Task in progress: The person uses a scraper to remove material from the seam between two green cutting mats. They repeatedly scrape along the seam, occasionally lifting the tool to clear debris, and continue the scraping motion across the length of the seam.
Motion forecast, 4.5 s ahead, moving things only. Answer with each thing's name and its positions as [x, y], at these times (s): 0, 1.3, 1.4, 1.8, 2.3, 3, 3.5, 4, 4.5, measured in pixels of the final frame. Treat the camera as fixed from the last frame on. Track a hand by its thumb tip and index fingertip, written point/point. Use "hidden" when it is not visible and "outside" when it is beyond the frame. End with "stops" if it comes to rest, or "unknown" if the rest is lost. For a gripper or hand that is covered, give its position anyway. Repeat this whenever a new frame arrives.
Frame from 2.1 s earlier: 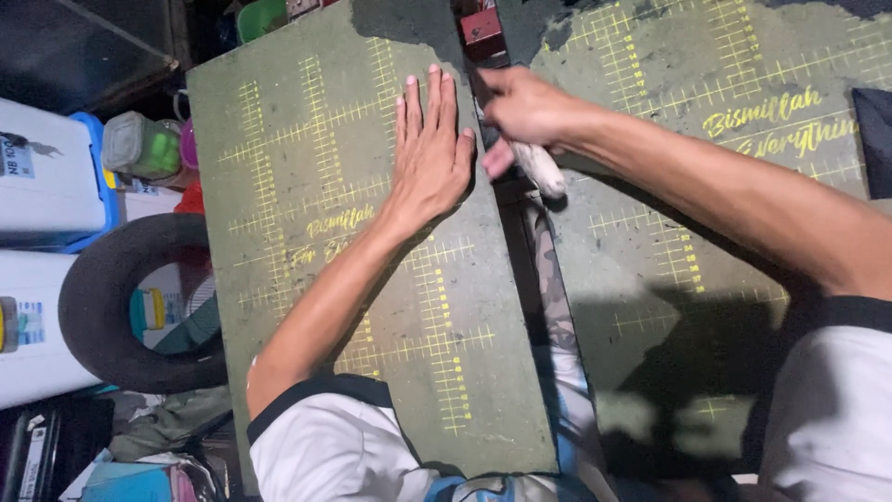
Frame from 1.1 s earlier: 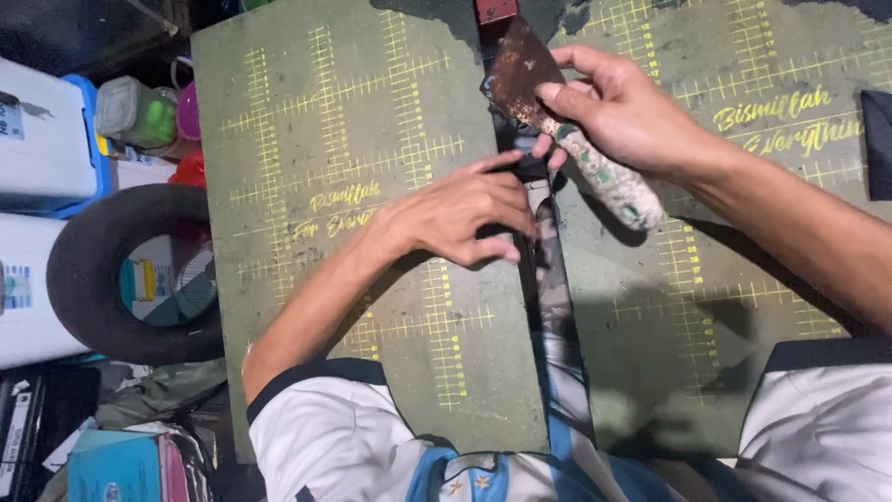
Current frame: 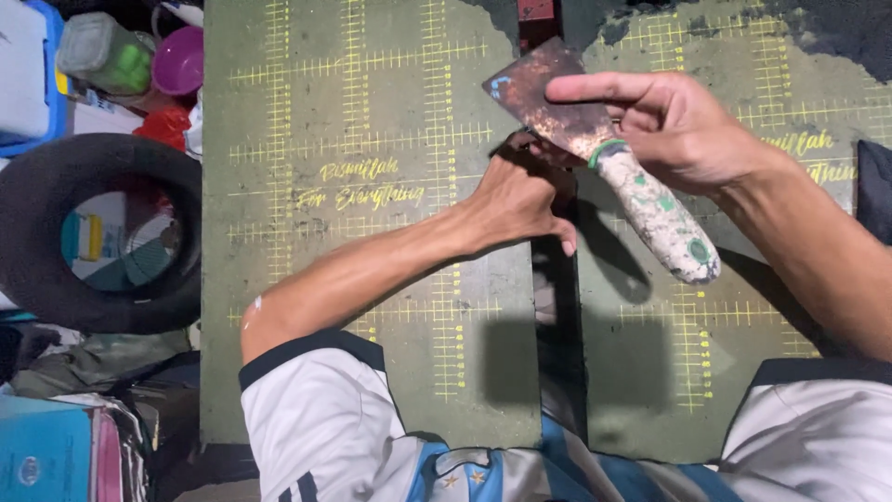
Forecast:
rusty scraper with white handle: [606, 155] [750, 255] [635, 305] [619, 404] [581, 374] [573, 363] [579, 360] [586, 348] [738, 241]
left hand: [582, 251]/[545, 202] [571, 187]/[581, 182] [551, 155]/[559, 145] [556, 322]/[562, 269] [565, 365]/[573, 369] [562, 361]/[577, 372] [571, 352]/[579, 363] [591, 341]/[591, 341] [565, 253]/[555, 246]
right hand: [617, 166]/[557, 97] [651, 210]/[643, 140] [604, 270]/[573, 220] [630, 356]/[612, 331] [603, 344]/[604, 329] [592, 323]/[591, 316] [609, 316]/[596, 311] [601, 289]/[594, 290] [709, 246]/[679, 209]

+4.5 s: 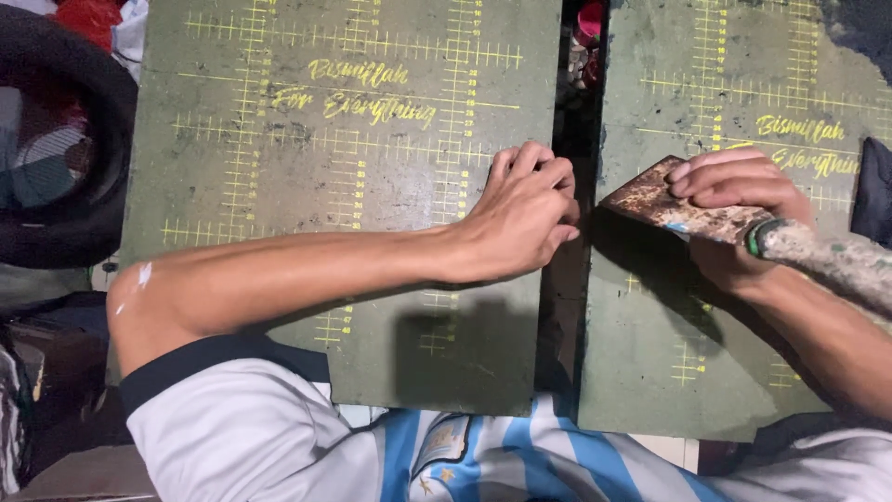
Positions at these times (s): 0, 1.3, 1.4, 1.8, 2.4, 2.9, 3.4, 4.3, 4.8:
rusty scraper with white handle: [760, 238] [744, 212] [744, 212] [739, 213] [743, 213] [690, 269] [687, 265] [652, 165] [654, 164]
left hand: [571, 235]/[561, 226] [562, 228]/[558, 235] [563, 229]/[560, 236] [572, 235]/[563, 236] [571, 224]/[572, 226] [572, 95]/[541, 115] [589, 52]/[575, 49] outside outside
right hand: [734, 240]/[700, 202] [696, 204]/[697, 183] [694, 200]/[693, 183] [691, 207]/[693, 181] [691, 193]/[697, 178] [679, 238]/[648, 221] [666, 228]/[654, 209] [653, 117]/[632, 109] [656, 114]/[632, 105]

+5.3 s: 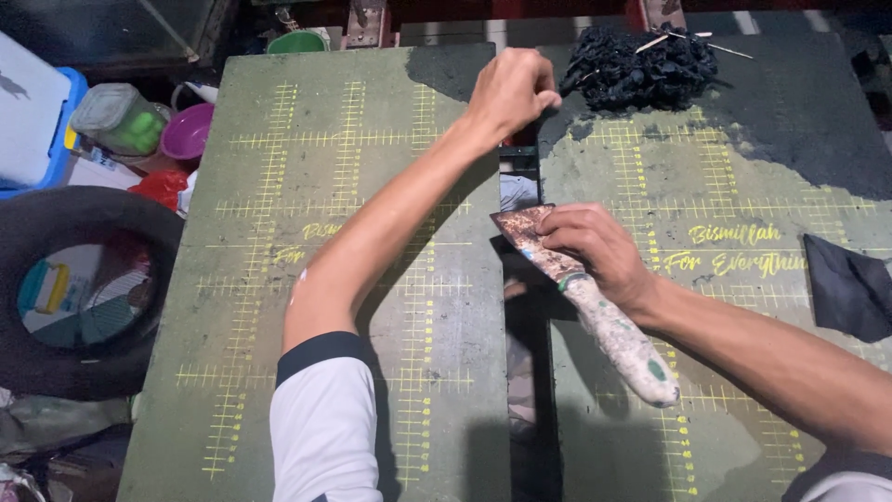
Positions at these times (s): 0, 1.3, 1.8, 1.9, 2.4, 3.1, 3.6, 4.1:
rusty scraper with white handle: [574, 282] [595, 171] [514, 196] [512, 193] [470, 169] [445, 160] [450, 153] [453, 154]
left hand: [560, 98]/[544, 99] [486, 135]/[501, 113] [481, 170]/[482, 167] [476, 168]/[476, 168] [452, 160]/[465, 138] [457, 141]/[464, 134] [467, 140]/[460, 135] [465, 130]/[466, 124]
right hand: [546, 270]/[549, 240] [560, 156]/[553, 128] [516, 172]/[506, 165] [516, 169]/[506, 163] [484, 147]/[477, 145] [502, 138]/[499, 136] [506, 134]/[500, 138] [506, 137]/[498, 121]

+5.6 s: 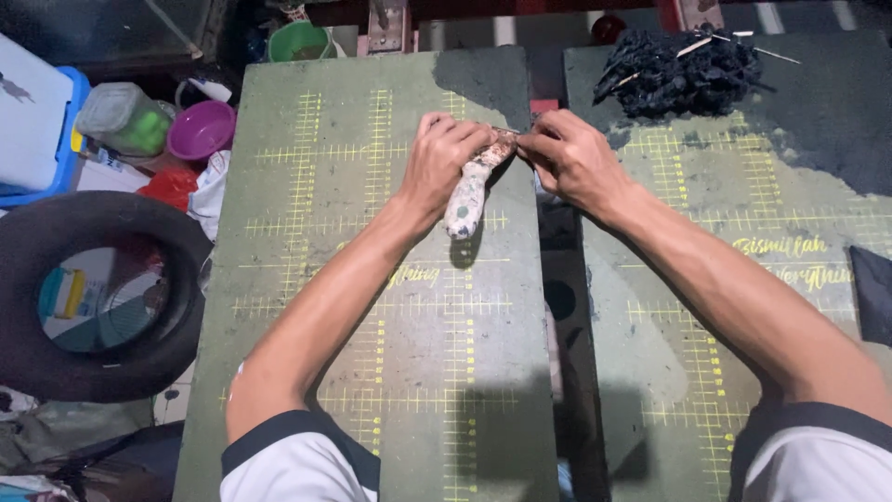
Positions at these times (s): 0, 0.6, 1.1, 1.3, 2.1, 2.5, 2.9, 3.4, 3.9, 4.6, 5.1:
rusty scraper with white handle: [477, 169] [472, 173] [476, 174] [484, 174] [481, 166] [506, 204] [580, 148] [556, 187] [567, 189] [555, 224] [549, 222]
left hand: [489, 148]/[487, 148] [487, 151]/[489, 149] [487, 155]/[489, 149] [483, 151]/[492, 146] [498, 157]/[495, 135] [501, 164]/[507, 148] [501, 161]/[503, 117] [503, 201]/[505, 149] [505, 207]/[510, 155] [510, 216]/[511, 157] [511, 219]/[513, 159]
right hand: [525, 149]/[522, 149] [530, 147]/[521, 148] [531, 149]/[523, 148] [528, 147]/[523, 146] [528, 146]/[526, 131] [511, 162]/[516, 146] [545, 137]/[543, 116] [550, 172]/[534, 157] [549, 166]/[537, 143] [563, 184]/[531, 170] [562, 186]/[533, 170]

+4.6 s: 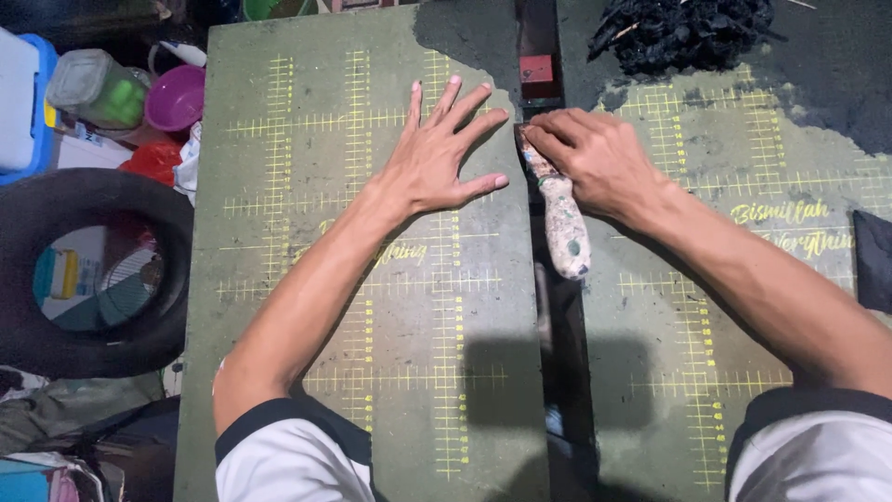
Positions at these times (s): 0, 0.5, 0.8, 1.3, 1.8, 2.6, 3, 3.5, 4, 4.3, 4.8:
right hand: [564, 143]/[529, 129] [562, 146]/[531, 129] [540, 153]/[528, 125] [550, 147]/[530, 124] [549, 147]/[531, 132] [540, 148]/[529, 127] [551, 147]/[532, 132] [562, 140]/[536, 125] [560, 138]/[533, 122] [553, 141]/[532, 123] [546, 143]/[534, 125]

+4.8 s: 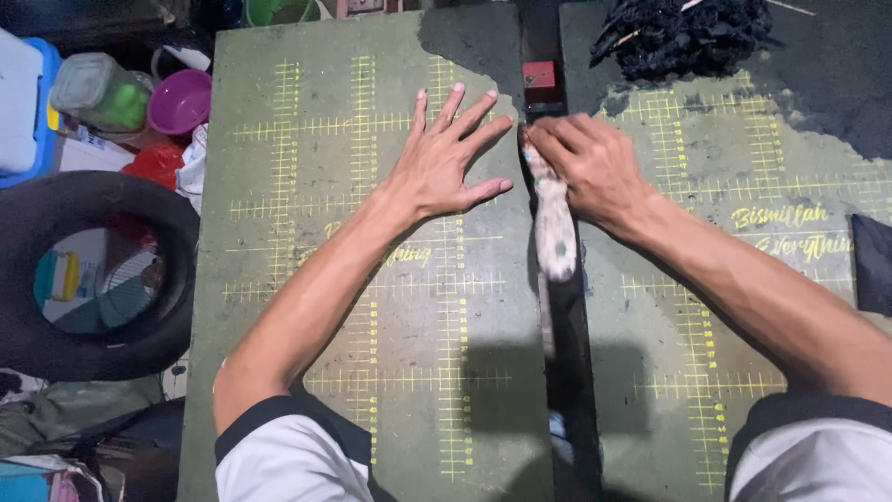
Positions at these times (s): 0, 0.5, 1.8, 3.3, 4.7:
rusty scraper with white handle: [551, 190] [548, 182] [673, 109] [667, 102] [666, 75]
left hand: [508, 184]/[510, 118] [509, 184]/[511, 117] [531, 125]/[522, 112] [514, 73]/[521, 70] [491, 63]/[498, 68]
right hand: [545, 145]/[532, 127] [555, 143]/[532, 122] [616, 60]/[611, 59] [616, 58]/[599, 65] [602, 31]/[601, 28]

